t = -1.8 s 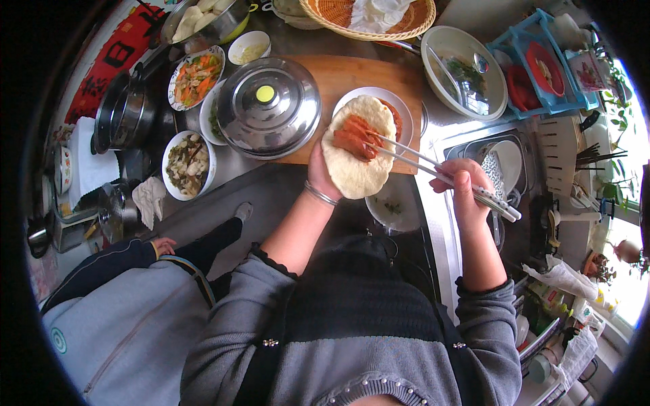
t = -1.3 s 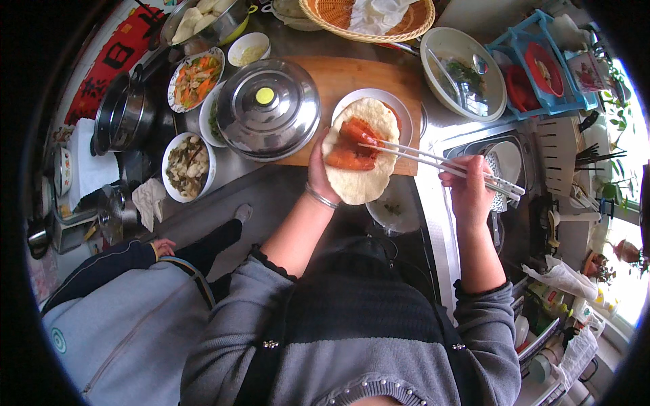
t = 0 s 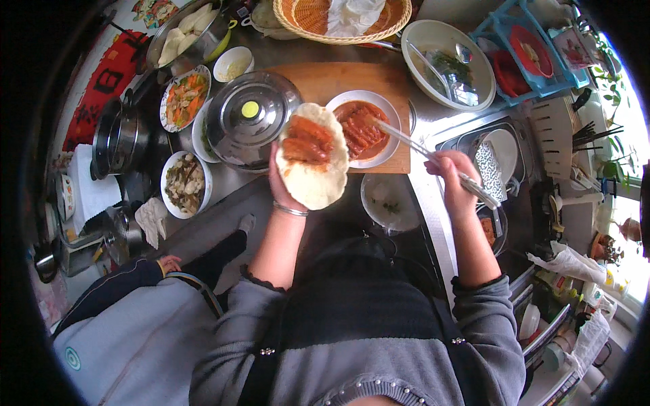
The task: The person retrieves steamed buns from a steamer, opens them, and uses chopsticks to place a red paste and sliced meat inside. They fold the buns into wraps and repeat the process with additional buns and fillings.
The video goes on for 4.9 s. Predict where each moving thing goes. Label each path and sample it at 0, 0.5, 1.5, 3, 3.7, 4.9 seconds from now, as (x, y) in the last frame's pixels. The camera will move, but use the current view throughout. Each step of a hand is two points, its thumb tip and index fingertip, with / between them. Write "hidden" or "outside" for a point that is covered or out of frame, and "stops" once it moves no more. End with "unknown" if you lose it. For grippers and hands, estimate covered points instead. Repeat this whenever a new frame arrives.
white folded steamed bun: (313, 157) (301, 168) (361, 176) (448, 206) (387, 195) (93, 203)
pair of long white chopsticks: (434, 159) (429, 192) (476, 250) (483, 237) (483, 237) hidden
slice of meat in red sauce: (304, 151) (293, 163) (378, 172) (434, 193) hidden hidden
slice of meat in red sauce: (312, 131) (301, 144) (387, 158) (448, 179) hidden hidden
left hand: (275, 144)/(306, 128) (267, 155)/(298, 141) (368, 154)/(393, 152) (418, 170)/(450, 176) (335, 190)/(374, 161) (111, 224)/(100, 205)
right hand: (450, 158)/(440, 156) (425, 195)/(424, 186) (468, 249)/(469, 248) (445, 243)/(448, 246) (408, 186)/(395, 168) (90, 249)/(96, 204)

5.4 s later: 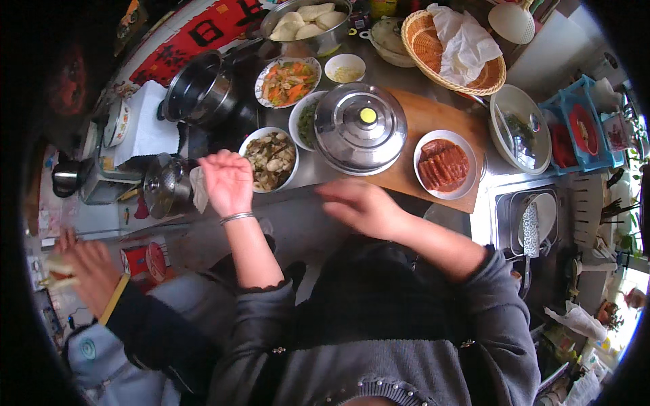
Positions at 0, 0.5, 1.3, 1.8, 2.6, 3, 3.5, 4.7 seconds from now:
left hand: (196, 162)/(207, 164) (287, 106)/(299, 101) (442, 183)/(440, 156) (369, 159)/(369, 135) (155, 184)/(152, 181) (170, 159)/(165, 151) (293, 135)/(301, 121) (283, 115)/(288, 99)
right hand: (333, 211)/(325, 191) (474, 223)/(471, 219) (460, 196)/(457, 190) (467, 193)/(464, 187) (464, 227)/(471, 224) (445, 225)/(460, 219) (383, 217)/(389, 205) (370, 147)/(372, 135)

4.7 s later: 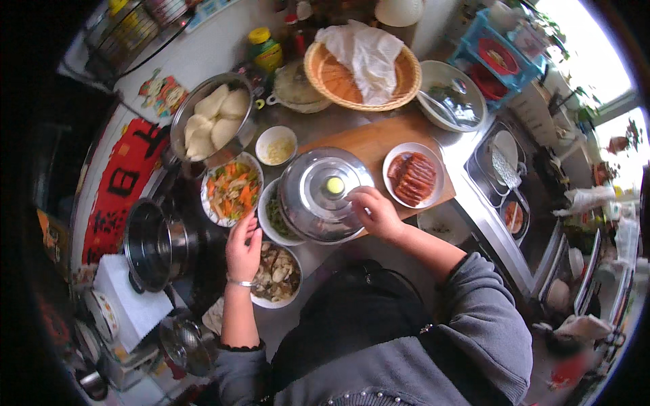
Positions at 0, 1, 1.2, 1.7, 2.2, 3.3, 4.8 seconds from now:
white folded steamed bun: (224, 132) (224, 132) (224, 132) (239, 122) (241, 81) (470, 221) (470, 223)
pair of long white chopsticks: hidden hidden hidden hidden hidden (543, 219) (497, 234)
left hand: (258, 231)/(252, 213) (213, 148)/(215, 159) (228, 141)/(213, 136) (237, 107)/(230, 113) (232, 93)/(220, 81) (451, 192)/(476, 192) (451, 216)/(469, 200)
right hand: (353, 212)/(349, 200) (397, 215)/(391, 209) (410, 217)/(405, 210) (412, 218)/(409, 211) (366, 176)/(361, 160) (504, 243)/(508, 235) (526, 244)/(518, 240)

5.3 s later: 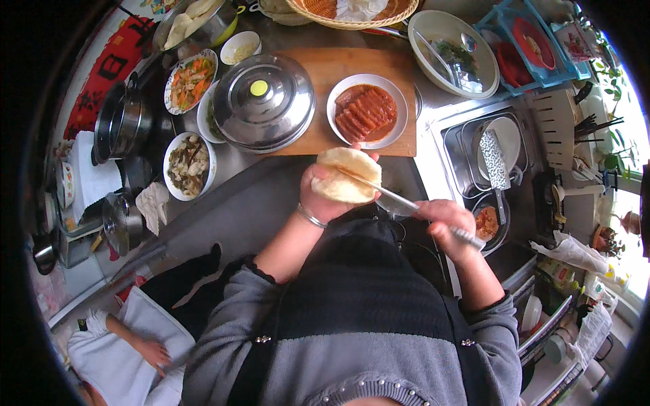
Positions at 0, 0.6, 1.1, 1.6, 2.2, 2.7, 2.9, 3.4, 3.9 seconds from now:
white folded steamed bun: (347, 176) (324, 174) (310, 173) (308, 173) (315, 158) (349, 126) (351, 129) (330, 147) (324, 148)
pair of long white chopsticks: (408, 205) (421, 175) (405, 85) (385, 71) (404, 77) (438, 105) (430, 119) (449, 112) (457, 138)
slice of meat in red sauce: hidden hidden (348, 96) (342, 98) (343, 93) (345, 114) (347, 130) (327, 155) (323, 155)
left hand: (322, 169)/(363, 146) (300, 160)/(328, 151) (286, 160)/(312, 149) (283, 158)/(311, 148) (289, 146)/(318, 135) (321, 116)/(352, 108) (321, 116)/(352, 109) (302, 137)/(332, 128) (296, 138)/(327, 130)
right hand: (426, 230)/(421, 210) (452, 167)/(433, 167) (390, 66)/(396, 71) (361, 55)/(370, 58) (407, 42)/(405, 56) (456, 63)/(443, 84) (437, 82)/(430, 101) (457, 91)/(449, 98) (461, 119)/(451, 123)

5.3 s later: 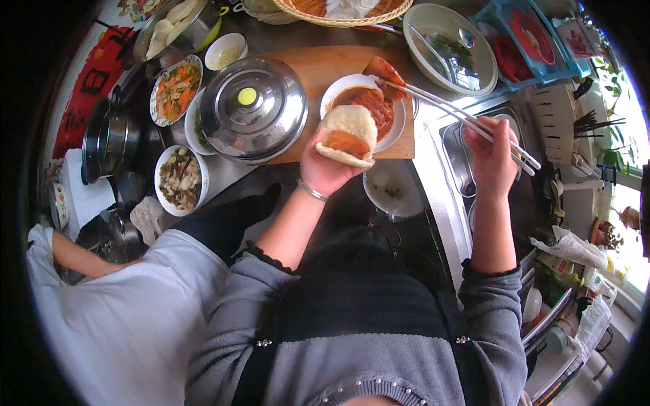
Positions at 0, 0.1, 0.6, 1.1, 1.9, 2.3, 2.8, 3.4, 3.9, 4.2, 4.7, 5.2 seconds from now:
white folded steamed bun: (347, 135) (353, 132) (354, 148) (347, 146) (349, 136) (292, 162) (296, 167) (314, 152) (337, 136) (348, 136) (349, 141) (340, 134)
pair of long white chopsticks: (459, 119) (458, 126) (442, 132) (449, 140) (464, 164) (447, 137) (435, 130) (443, 120) (447, 141) (422, 167) (441, 199) (486, 208)
slice of meat in red sauce: (385, 77) (376, 90) (362, 133) (353, 131) (359, 126) (296, 151) (299, 156) (320, 142) (343, 123) (358, 120) (359, 122) (350, 119)
slice of meat in red sauce: hidden hidden hidden hidden hidden (383, 107) (381, 105) (389, 91) (370, 100) (338, 135) (343, 143) (335, 117)
left hand: (319, 128)/(349, 119) (324, 124)/(354, 114) (320, 130)/(358, 121) (302, 126)/(353, 114) (307, 142)/(361, 110) (250, 158)/(292, 135) (254, 166)/(296, 140) (271, 150)/(316, 127) (293, 129)/(341, 109) (301, 125)/(352, 107) (299, 128)/(352, 108) (319, 141)/(339, 115)
right hand: (503, 123)/(483, 121) (505, 128)/(484, 127) (474, 110)/(458, 120) (492, 119)/(473, 126) (506, 159)/(482, 155) (459, 132)/(446, 130) (437, 122)/(432, 123) (467, 116)/(453, 118) (501, 144)/(477, 142) (465, 155)/(441, 158) (467, 180)/(448, 175) (518, 208)/(496, 195)

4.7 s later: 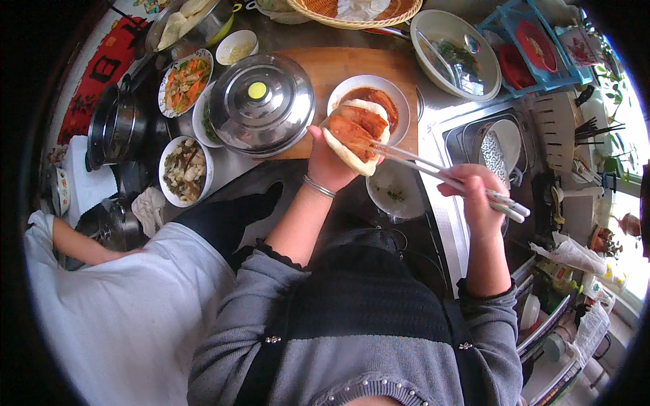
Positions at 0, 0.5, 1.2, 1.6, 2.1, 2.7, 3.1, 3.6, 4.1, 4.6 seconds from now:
white folded steamed bun: (355, 137) (347, 130) (246, 120) (182, 115) (95, 128) (95, 128) (95, 128) hidden hidden hidden
pair of long white chopsticks: (447, 178) (489, 190) (494, 190) (507, 196) (525, 260) (491, 230) (487, 235) (485, 230) (485, 230) hidden
slice of meat in red sauce: (366, 120) (357, 117) (249, 107) hidden hidden hidden hidden hidden hidden hidden
slice of meat in red sauce: (350, 136) (342, 115) (237, 108) hidden hidden hidden hidden hidden hidden hidden
left hand: (307, 123)/(360, 106) (326, 136)/(346, 113) (219, 128)/(239, 102) (174, 153)/(216, 114) (134, 155)/(147, 111) (275, 152)/(307, 142) (278, 154)/(304, 143) (228, 144)/(233, 138) (154, 127)/(158, 122) (136, 165)/(142, 160)
right hand: (470, 176)/(451, 172) (519, 205)/(498, 194) (521, 199)/(505, 191) (514, 199)/(504, 193) (497, 259)/(505, 254) (476, 235)/(480, 228) (478, 237)/(479, 228) (506, 267)/(512, 264) (454, 269)/(462, 263) (359, 190)/(355, 180)

